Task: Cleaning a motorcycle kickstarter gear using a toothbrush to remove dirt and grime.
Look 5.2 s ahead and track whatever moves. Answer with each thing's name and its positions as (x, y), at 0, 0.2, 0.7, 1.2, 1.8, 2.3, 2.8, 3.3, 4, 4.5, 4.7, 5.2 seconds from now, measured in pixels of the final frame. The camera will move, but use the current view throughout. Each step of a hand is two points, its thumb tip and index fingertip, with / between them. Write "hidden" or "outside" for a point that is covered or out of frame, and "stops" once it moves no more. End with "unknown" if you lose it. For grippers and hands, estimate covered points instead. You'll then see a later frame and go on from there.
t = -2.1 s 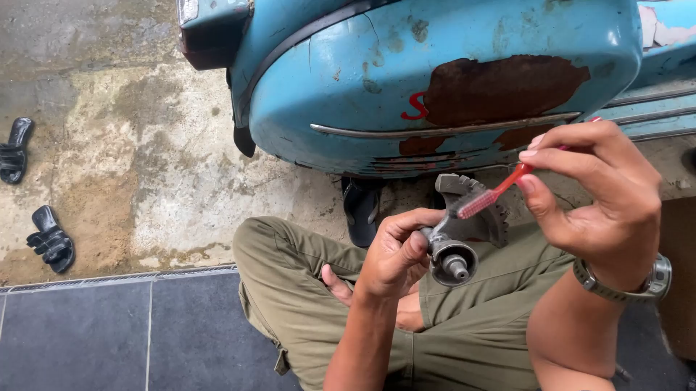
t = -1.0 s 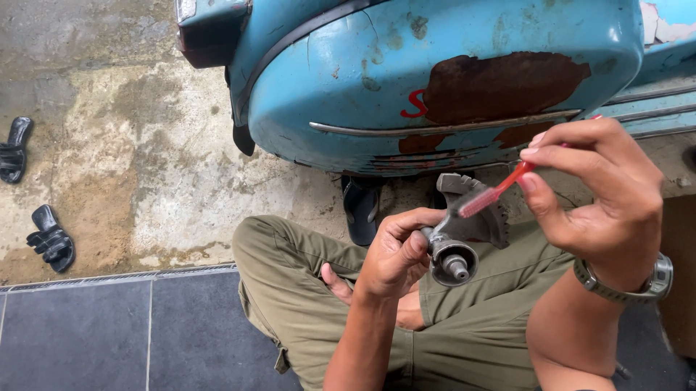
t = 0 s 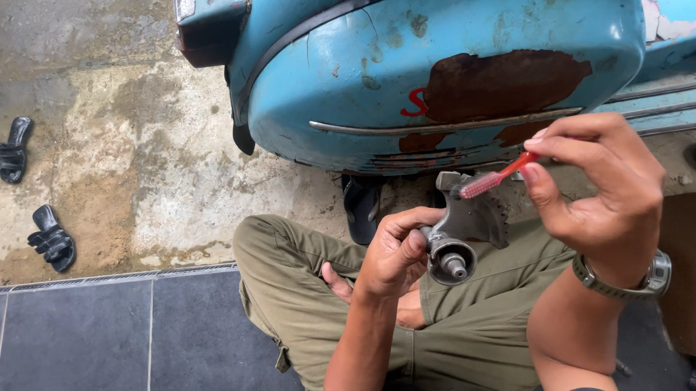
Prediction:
right hand: (523, 165)/(534, 145) (521, 172)/(530, 154) (520, 177)/(527, 158) (521, 169)/(532, 149) (517, 170)/(527, 151) (517, 170)/(527, 152) (516, 171)/(528, 151) (516, 172)/(525, 152) (517, 172)/(526, 151) (518, 172)/(529, 151) (516, 172)/(525, 151) (515, 173)/(523, 152)

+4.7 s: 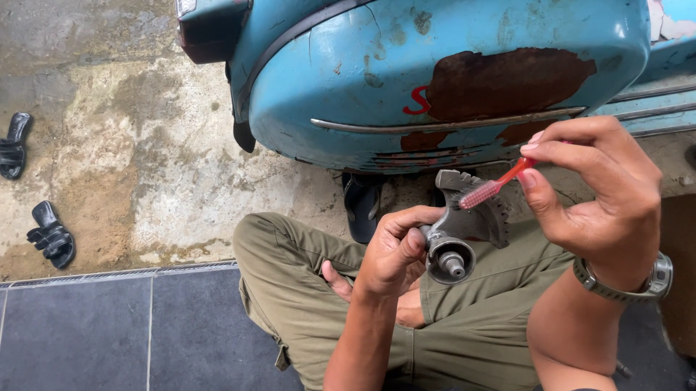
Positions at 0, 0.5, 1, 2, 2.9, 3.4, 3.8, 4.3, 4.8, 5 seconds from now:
red toothbrush: (517, 168) (516, 169) (515, 169) (510, 172) (517, 171) (506, 178) (510, 172) (509, 173) (506, 172) (504, 177)
metal kickstarter gear: (459, 224) (459, 223) (458, 223) (457, 219) (451, 213) (448, 211) (439, 208) (435, 205) stops
left hand: (415, 238)/(445, 215) (416, 238)/(445, 215) (415, 238)/(445, 215) (414, 235)/(442, 211) (409, 231)/(438, 205) (405, 229)/(434, 203) (395, 226)/(422, 200) (398, 226)/(417, 194) (403, 231)/(412, 195) (403, 232)/(412, 197)
right hand: (520, 171)/(530, 150) (519, 172)/(528, 151) (518, 172)/(527, 152) (516, 174)/(522, 155) (526, 174)/(531, 153) (513, 182)/(518, 161) (520, 176)/(525, 155) (518, 174)/(523, 156) (514, 175)/(519, 157) (513, 179)/(517, 159)

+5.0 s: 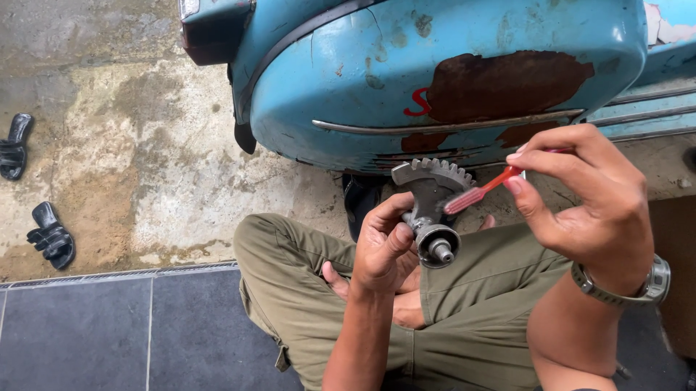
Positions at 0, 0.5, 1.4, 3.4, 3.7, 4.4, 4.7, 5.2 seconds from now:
left hand: (403, 233)/(411, 198) (404, 237)/(409, 201) (408, 241)/(411, 203) (412, 242)/(412, 204) (412, 242)/(412, 205) (413, 244)/(414, 207) stops
right hand: (511, 180)/(515, 161) (520, 176)/(527, 155) (515, 181)/(518, 162) stops

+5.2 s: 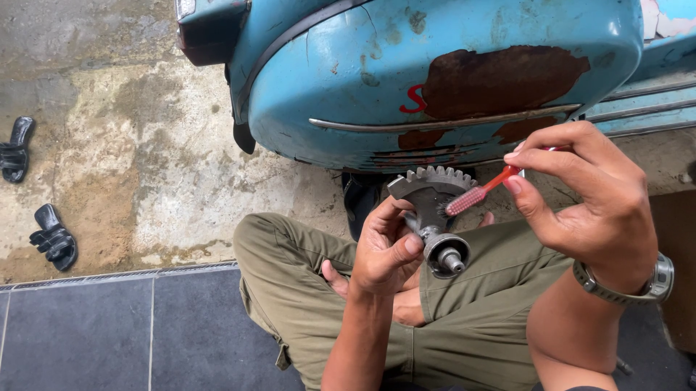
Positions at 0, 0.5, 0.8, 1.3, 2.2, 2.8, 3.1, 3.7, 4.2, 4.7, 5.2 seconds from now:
left hand: (416, 246)/(414, 208) (416, 247)/(414, 206) (416, 246)/(414, 205) (416, 246)/(418, 201) (415, 244)/(417, 198) (414, 244)/(417, 199) (414, 243)/(415, 197) (415, 243)/(415, 195) (412, 240)/(409, 189) stops

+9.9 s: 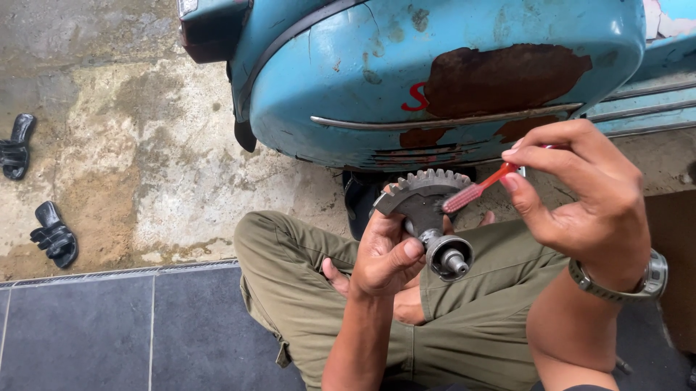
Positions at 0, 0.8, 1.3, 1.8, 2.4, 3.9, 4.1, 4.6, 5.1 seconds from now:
red toothbrush: (499, 174) (508, 168) (502, 174) (509, 169) (511, 168) (509, 172) (512, 170) (513, 167) (506, 176)
left hand: (415, 249)/(421, 195) (411, 255)/(421, 195) (409, 260)/(421, 197) stops

